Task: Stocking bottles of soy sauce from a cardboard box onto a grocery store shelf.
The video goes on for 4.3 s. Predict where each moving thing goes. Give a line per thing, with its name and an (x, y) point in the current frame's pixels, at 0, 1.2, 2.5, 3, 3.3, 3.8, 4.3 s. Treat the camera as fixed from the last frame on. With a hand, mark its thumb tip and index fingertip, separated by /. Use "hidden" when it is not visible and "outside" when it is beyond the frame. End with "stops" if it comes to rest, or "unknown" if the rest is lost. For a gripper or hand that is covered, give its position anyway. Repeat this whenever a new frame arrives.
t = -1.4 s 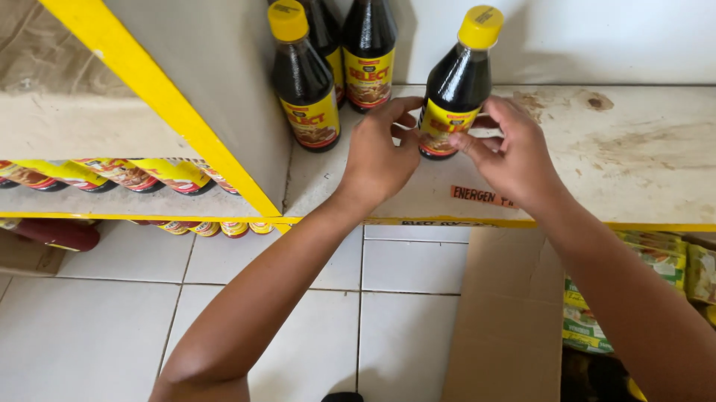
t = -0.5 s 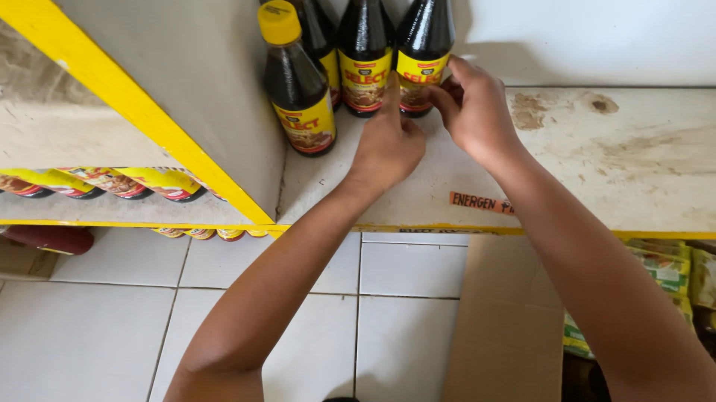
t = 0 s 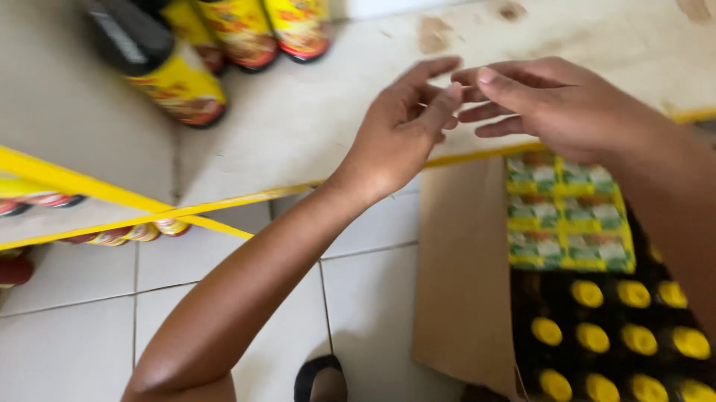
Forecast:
yellow-capped soy sauce bottle: (573, 293) (599, 302) (290, 76) (205, 42) (197, 32) (207, 57) (207, 57)
left hand: (448, 96)/(444, 60) (540, 307)/(557, 278) (319, 136)/(284, 76) (229, 130)/(206, 95) (223, 121)/(197, 84) (327, 154)/(312, 115) (525, 310)/(535, 283)
right hand: (483, 81)/(461, 82) (596, 316)/(605, 296) (324, 147)/(321, 112) (251, 111)/(236, 61) (236, 95)/(226, 50) (363, 131)/(360, 83) (566, 305)/(558, 268)

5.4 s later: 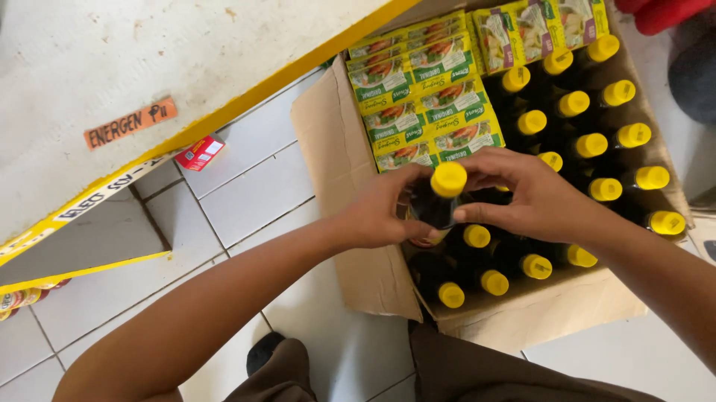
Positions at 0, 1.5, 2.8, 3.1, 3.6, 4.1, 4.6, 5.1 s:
yellow-capped soy sauce bottle: (434, 203) outside outside stops
yellow-capped soy sauce bottle: (468, 234) (468, 234) (468, 234) (468, 234) (462, 241) (470, 217) (434, 103) (58, 19)
left hand: (434, 238)/(436, 179) (37, 147)/outside (233, 163)/(197, 109) (427, 218)/(429, 174) (449, 249)/(461, 225) (456, 250)/(467, 203) (445, 172)/(423, 118) (117, 87)/(24, 34)
right hand: (458, 221)/(448, 182) (48, 124)/(5, 75) (244, 127)/(231, 70) (442, 209)/(443, 173) (471, 264)/(473, 235) (484, 234)/(491, 207) (442, 192)/(455, 108) (155, 107)/(85, 18)

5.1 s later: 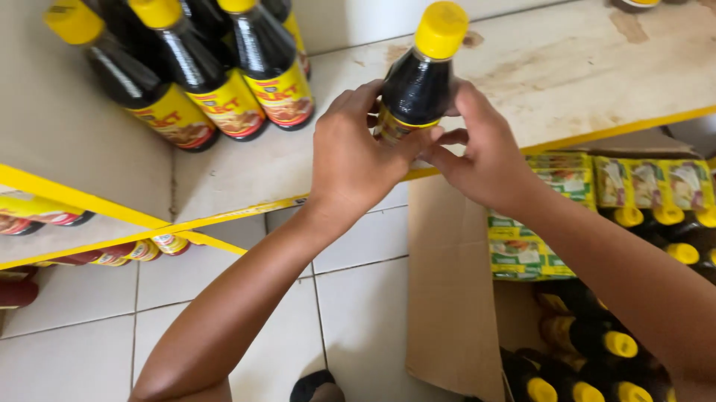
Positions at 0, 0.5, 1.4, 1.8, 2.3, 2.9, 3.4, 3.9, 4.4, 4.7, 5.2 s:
yellow-capped soy sauce bottle: (416, 89) (356, 41) (323, 21) (321, 55) stops
yellow-capped soy sauce bottle: (582, 295) (582, 295) (582, 295) (582, 295) (582, 295) (580, 296) (603, 272) (555, 163) (355, 88) (327, 74) (318, 55)
left hand: (438, 132)/(399, 92) (357, 109)/(323, 76) (365, 57)/(340, 46) (520, 193)/(518, 167) (549, 309)/(539, 289) (555, 319)/(557, 287) (576, 307)/(563, 257) (537, 227)/(513, 166) (360, 147)/(330, 97) (331, 136)/(296, 98) (331, 138)/(301, 100)
right hand: (424, 148)/(429, 92) (358, 91)/(353, 45) (364, 60)/(363, 29) (522, 192)/(509, 162) (605, 308)/(607, 298) (592, 308)/(605, 295) (633, 282)/(635, 254) (539, 239)/(545, 187) (360, 153)/(359, 112) (338, 134)/(333, 96) (331, 109)/(326, 73)

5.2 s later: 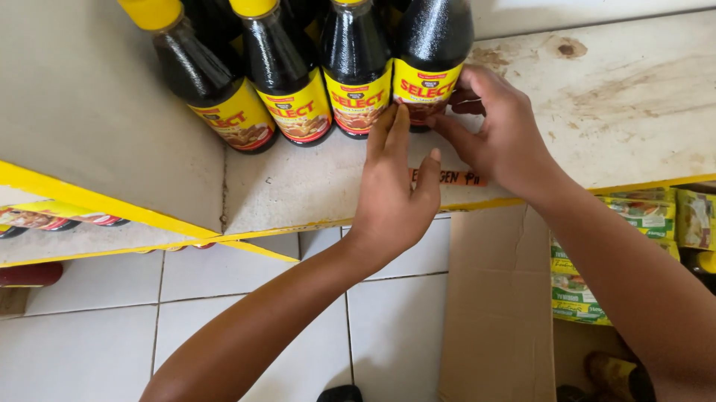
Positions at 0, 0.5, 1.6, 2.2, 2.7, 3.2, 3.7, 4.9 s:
yellow-capped soy sauce bottle: (431, 56) (422, 84) stops
yellow-capped soy sauce bottle: (649, 385) (649, 385) (661, 401) outside outside (580, 91) (513, 26) (505, 72)
left hand: (430, 154)/(398, 106) (484, 181)/(463, 125) outside/(640, 371) outside/(705, 338) outside (548, 148)/(510, 81) (526, 113)/(469, 70) (600, 195)/(586, 152)
right hand: (433, 121)/(438, 77) (496, 163)/(505, 109) outside outside outside (546, 155)/(556, 105) (510, 80)/(510, 35) (606, 181)/(594, 147)

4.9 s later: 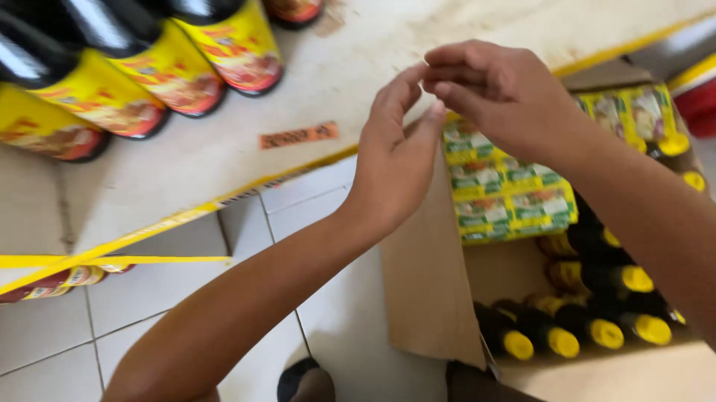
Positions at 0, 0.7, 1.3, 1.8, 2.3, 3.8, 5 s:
yellow-capped soy sauce bottle: (537, 328) (522, 317) (529, 281) (559, 215) (515, 69) (285, 13) (285, 13)
yellow-capped soy sauce bottle: (499, 332) (499, 332) (499, 332) (499, 332) (499, 332) (499, 332) (526, 296)
left hand: (438, 107)/(424, 68) (495, 323)/(491, 313) (513, 311)/(523, 271) (574, 264)/(547, 217) (499, 175)/(467, 77) (425, 141)/(402, 87) (510, 322)/(511, 304)
right hand: (443, 92)/(431, 61) (544, 369)/(516, 327) (564, 286)/(553, 261) (577, 280)/(564, 221) (494, 180)/(495, 111) (420, 122)/(414, 69) (563, 297)/(551, 271)

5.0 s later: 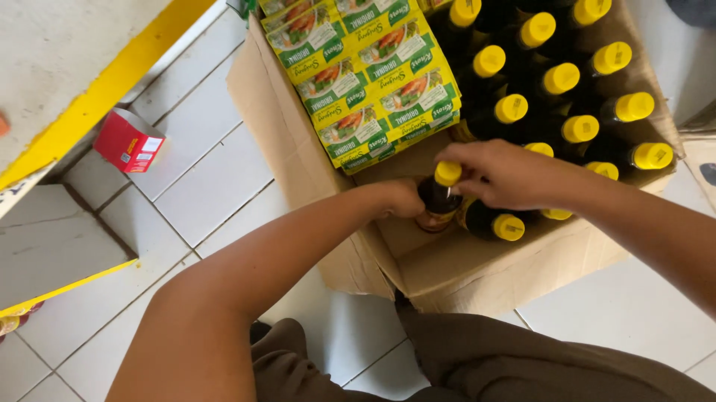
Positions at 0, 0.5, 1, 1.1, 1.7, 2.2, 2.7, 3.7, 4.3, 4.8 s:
yellow-capped soy sauce bottle: (440, 198) (435, 166) (365, 81) (244, 19) outside outside outside hidden hidden hidden
yellow-capped soy sauce bottle: (488, 219) (488, 219) (488, 219) (488, 219) (488, 219) (488, 219) (488, 219) (488, 219) (478, 211) (489, 153)
left hand: (435, 226)/(438, 205) (446, 202)/(441, 183) (366, 168)/(351, 104) (252, 148)/(222, 41) outside outside outside (429, 203)/(435, 172) (461, 222)/(480, 196) (464, 203)/(468, 149)
right hand: (456, 196)/(442, 171) (456, 197)/(445, 161) (405, 144)/(372, 58) (310, 117)/outside outside outside outside (484, 202)/(463, 181) (496, 236)/(486, 204) (514, 180)/(514, 119)

